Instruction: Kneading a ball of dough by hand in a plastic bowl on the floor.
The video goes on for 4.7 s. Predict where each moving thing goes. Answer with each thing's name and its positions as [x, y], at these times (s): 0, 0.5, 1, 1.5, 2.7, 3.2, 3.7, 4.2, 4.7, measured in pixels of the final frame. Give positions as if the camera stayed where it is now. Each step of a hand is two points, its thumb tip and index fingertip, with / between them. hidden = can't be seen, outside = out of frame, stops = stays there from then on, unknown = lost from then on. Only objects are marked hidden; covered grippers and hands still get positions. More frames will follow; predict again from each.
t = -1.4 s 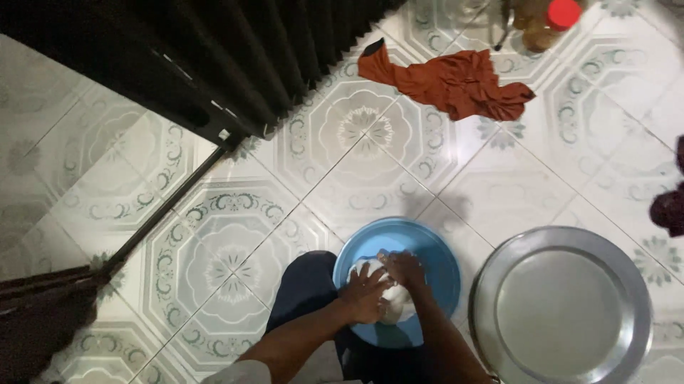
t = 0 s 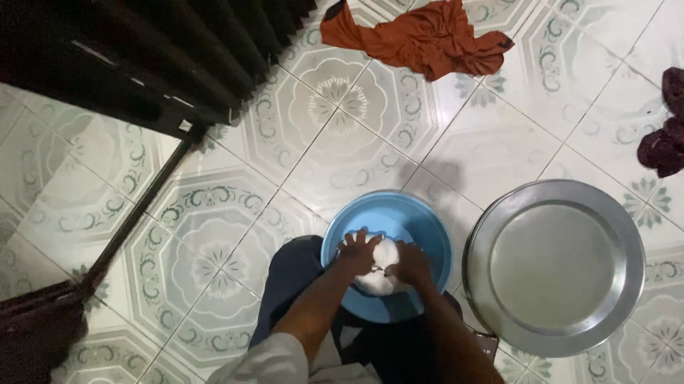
white dough ball: [378, 266] [377, 263] [376, 246] [372, 262] [380, 255] [375, 256] [365, 264] [369, 285] [374, 262]
left hand: [376, 260]/[379, 234] [377, 276]/[380, 237] [373, 229]/[381, 208] [365, 220]/[364, 215] [388, 236]/[388, 227] [381, 222]/[386, 221] [373, 225]/[372, 217] [375, 272]/[376, 263] [377, 244]/[374, 241]
right hand: [388, 267]/[396, 241] [391, 275]/[399, 242] [383, 251]/[397, 252] [372, 227]/[381, 222] [370, 268]/[394, 246] [386, 221]/[397, 221] [359, 275]/[375, 257] [379, 276]/[384, 263] [379, 251]/[386, 252]

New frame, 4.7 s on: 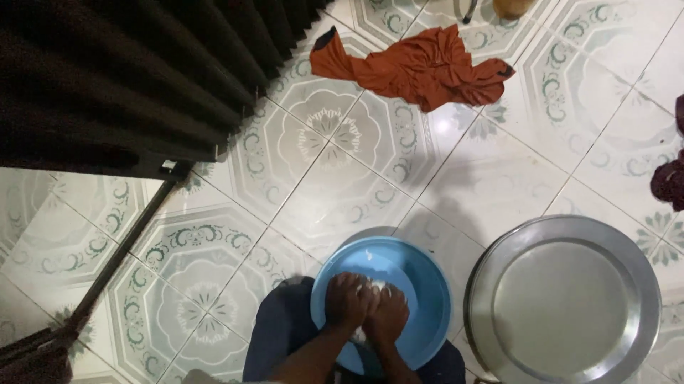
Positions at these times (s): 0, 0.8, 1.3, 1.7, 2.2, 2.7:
white dough ball: [367, 306] [367, 300] [356, 332] [357, 333] [361, 317] [366, 307]
left hand: [369, 289]/[366, 285] [351, 276]/[352, 276] [359, 291]/[362, 271] [358, 321]/[352, 301] [355, 299]/[355, 288] [369, 275]/[358, 274]
right hand: [373, 292]/[379, 292] [352, 254]/[365, 248] [354, 338]/[361, 320] [363, 318]/[369, 304] [361, 303]/[375, 292] [380, 267]/[384, 274]

